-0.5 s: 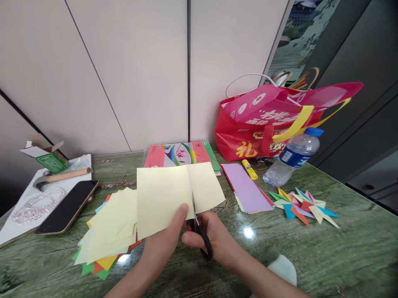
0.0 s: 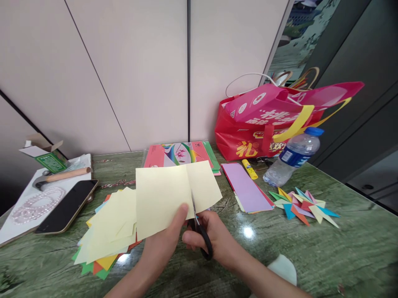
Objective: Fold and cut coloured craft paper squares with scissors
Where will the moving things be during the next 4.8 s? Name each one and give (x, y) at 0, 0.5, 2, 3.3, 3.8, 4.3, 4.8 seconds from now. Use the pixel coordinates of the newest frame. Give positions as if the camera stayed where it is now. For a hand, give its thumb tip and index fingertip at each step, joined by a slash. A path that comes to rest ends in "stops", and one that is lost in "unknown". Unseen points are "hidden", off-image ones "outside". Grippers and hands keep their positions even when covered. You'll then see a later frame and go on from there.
pale yellow paper sheet: (175, 195) (174, 195) (173, 196) (178, 195) (174, 203) (169, 214) (179, 209)
black-handled scissors: (198, 227) (199, 226) (200, 226) (201, 225) (197, 226) (219, 202) (210, 209)
right hand: (181, 238)/(186, 232) (181, 236)/(183, 226) (183, 235)/(186, 232) (183, 233)/(188, 233) (179, 238)/(184, 231) (210, 191)/(208, 193) (196, 213)/(192, 206)

